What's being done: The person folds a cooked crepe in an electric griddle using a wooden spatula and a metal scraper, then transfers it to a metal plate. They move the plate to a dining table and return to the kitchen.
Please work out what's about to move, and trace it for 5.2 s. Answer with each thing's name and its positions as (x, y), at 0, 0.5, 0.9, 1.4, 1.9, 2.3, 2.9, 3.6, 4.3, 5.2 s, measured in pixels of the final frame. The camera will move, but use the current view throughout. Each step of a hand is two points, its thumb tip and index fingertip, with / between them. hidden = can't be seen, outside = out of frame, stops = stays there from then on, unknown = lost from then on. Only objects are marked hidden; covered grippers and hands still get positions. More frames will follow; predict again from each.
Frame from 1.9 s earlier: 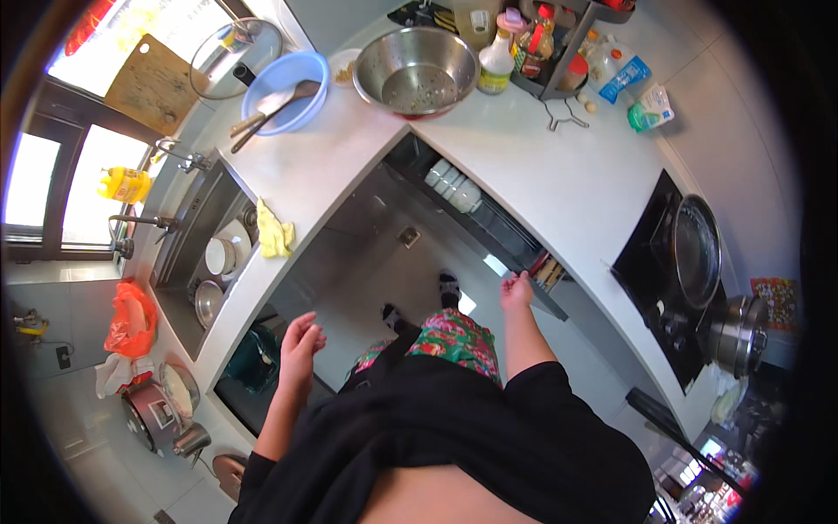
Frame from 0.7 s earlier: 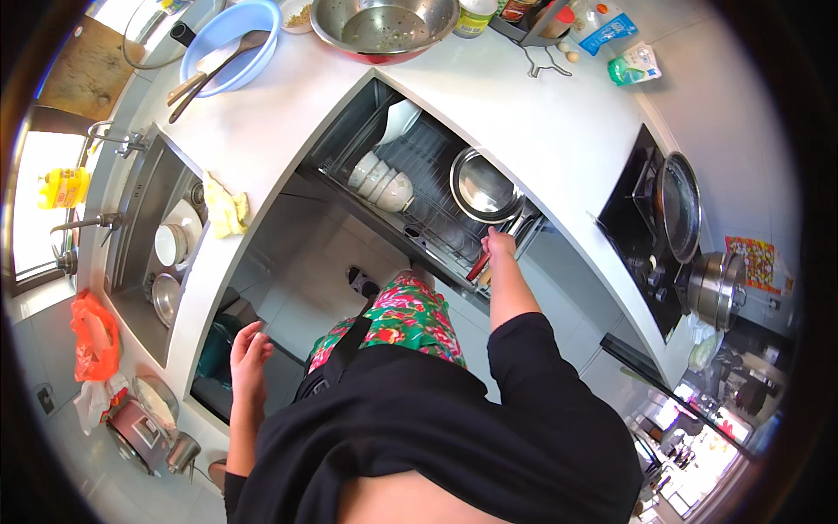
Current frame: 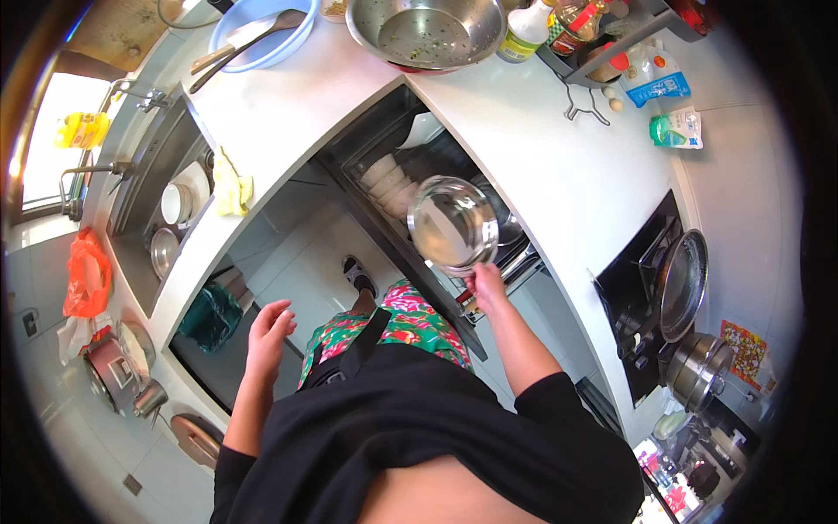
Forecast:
round stainless steel plate: (453, 225) (285, 252) (189, 330) (104, 289) (162, 386) (280, 480) stops
gray pull-out dish drawer: (411, 233) (411, 233) (462, 158) (409, 145) hidden hidden hidden hidden hidden hidden
left hand: (287, 313)/(289, 302) (297, 305)/(305, 290) (230, 349)/(227, 334) (117, 310)/(108, 309) (193, 386)/(190, 380) (304, 463)/(304, 455) (302, 462)/(302, 456) (306, 464)/(310, 459) (325, 477)/(327, 471) (310, 492)/(312, 490)
right hand: (473, 262)/(470, 265) (378, 239)/(374, 233) (458, 213)/(470, 200) (376, 205)/(381, 199) (316, 210)/(321, 202) (230, 284)/(232, 277) (241, 363)/(241, 356) (230, 356)/(231, 350) (238, 353)/(239, 345) (247, 356)/(248, 349)

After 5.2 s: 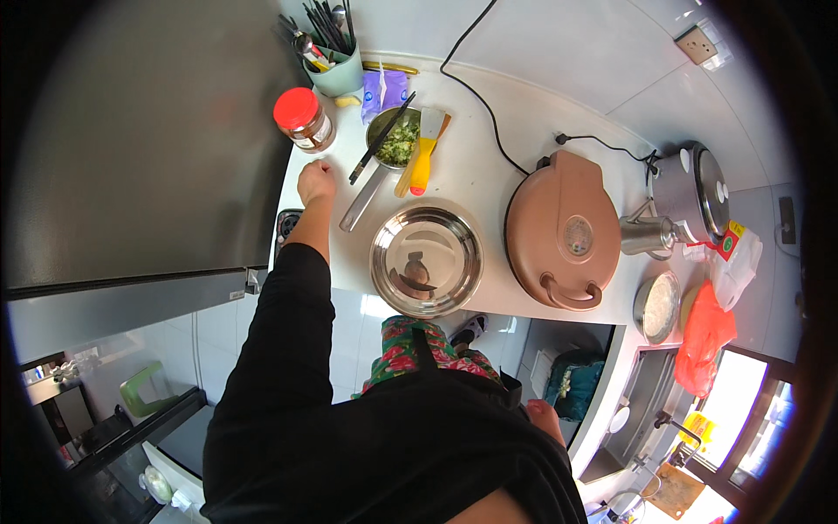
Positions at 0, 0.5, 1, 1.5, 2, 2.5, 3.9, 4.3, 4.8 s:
left hand: (328, 169)/(327, 168) (314, 202)/(312, 204) (540, 359)/(539, 350) (581, 404)/(582, 401) (597, 414)/(593, 410) (591, 407)/(587, 403) (358, 321)/(360, 313) (369, 325)/(372, 319) (360, 337)/(364, 331)
right hand: (529, 406)/(530, 403) (523, 388)/(524, 384) (531, 403)/(531, 396) (537, 445)/(537, 441) (542, 437)/(544, 432) (552, 421)/(553, 415) (478, 184)/(474, 176) (469, 187)/(471, 184) (438, 194)/(441, 191)

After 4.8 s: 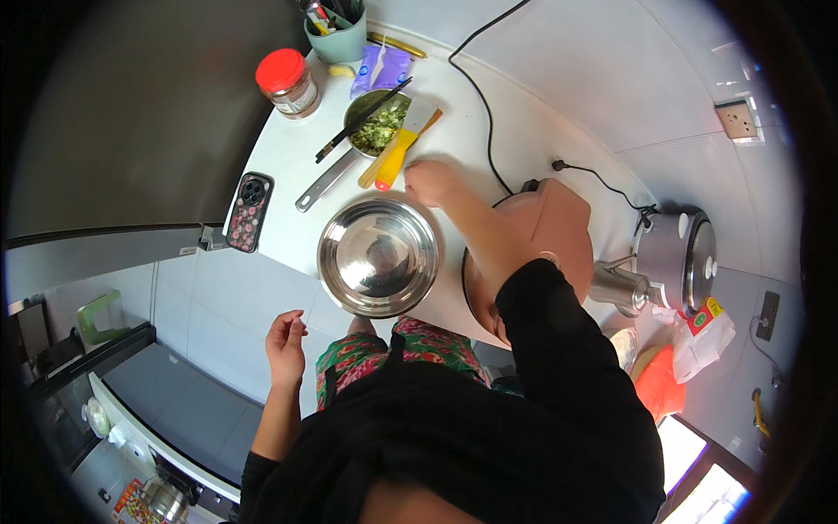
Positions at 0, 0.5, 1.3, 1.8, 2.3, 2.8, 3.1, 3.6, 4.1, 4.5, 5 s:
left hand: (297, 319)/(302, 314) (298, 319)/(303, 315) (298, 320)/(303, 316) (297, 333)/(302, 329) (299, 318)/(304, 314) (360, 267)/(368, 263) (404, 290)/(411, 288) (478, 371)/(484, 366) (461, 385)/(455, 386) (408, 333)/(409, 336) (332, 274)/(320, 259)
right hand: (412, 188)/(417, 186) (504, 176)/(496, 175) (505, 178)/(503, 178) (468, 118)/(473, 118) (508, 131)/(510, 136) (573, 404)/(572, 404) (519, 427)/(518, 428) (506, 423)/(507, 425) (536, 410)/(534, 416) (546, 402)/(545, 395) (521, 368)/(530, 353)

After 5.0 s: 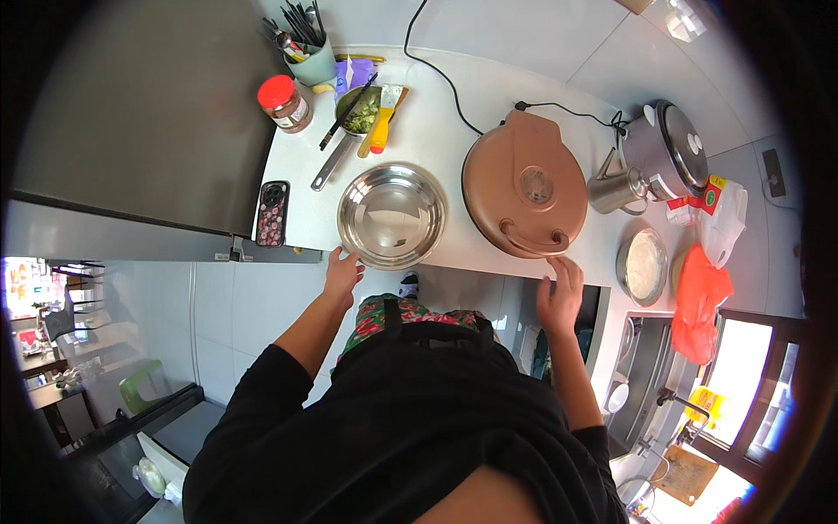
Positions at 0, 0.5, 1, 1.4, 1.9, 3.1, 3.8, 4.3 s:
right hand: (551, 279)/(553, 260) (516, 255)/(524, 234) stops

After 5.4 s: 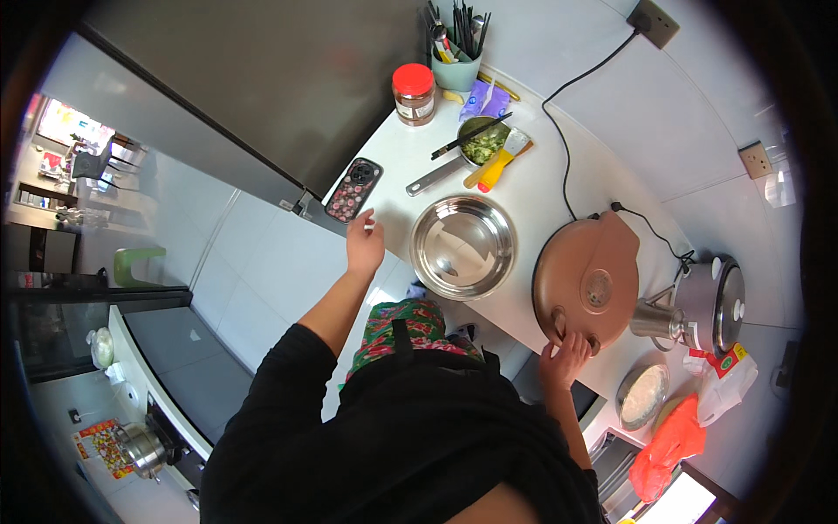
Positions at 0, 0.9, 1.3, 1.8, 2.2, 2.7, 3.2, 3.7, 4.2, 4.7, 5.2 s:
left hand: (378, 223)/(372, 212) (406, 123)/(397, 113) (401, 121)/(395, 122) (400, 117)/(399, 117) (510, 358)/(516, 357) (543, 449)/(542, 440) (467, 341)/(464, 337) (398, 276)/(401, 282) (424, 245)/(428, 252) (418, 261)/(424, 267) (413, 264)/(405, 255)
right hand: (553, 343)/(569, 327) (525, 349)/(533, 338) (518, 350)/(523, 341) (505, 346)/(508, 338) (531, 340)/(519, 326) (548, 449)/(541, 446) (563, 418)/(570, 409) (549, 333)/(564, 330) (549, 337)/(562, 337) stops

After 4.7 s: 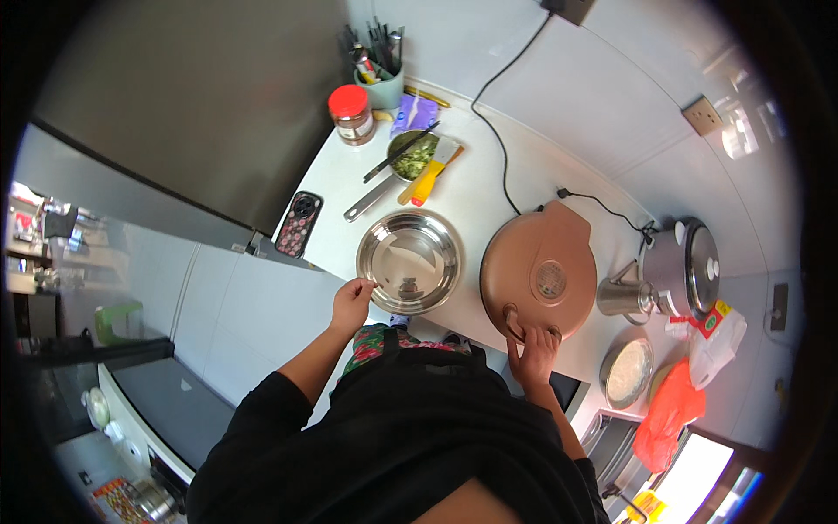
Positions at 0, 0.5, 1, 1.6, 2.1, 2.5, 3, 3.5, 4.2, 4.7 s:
left hand: (369, 283)/(376, 287) (368, 285)/(359, 278) (373, 289)/(366, 277) (376, 264)/(359, 245) (372, 274)/(359, 257) (369, 274)/(361, 258) (367, 275)/(358, 261) stops

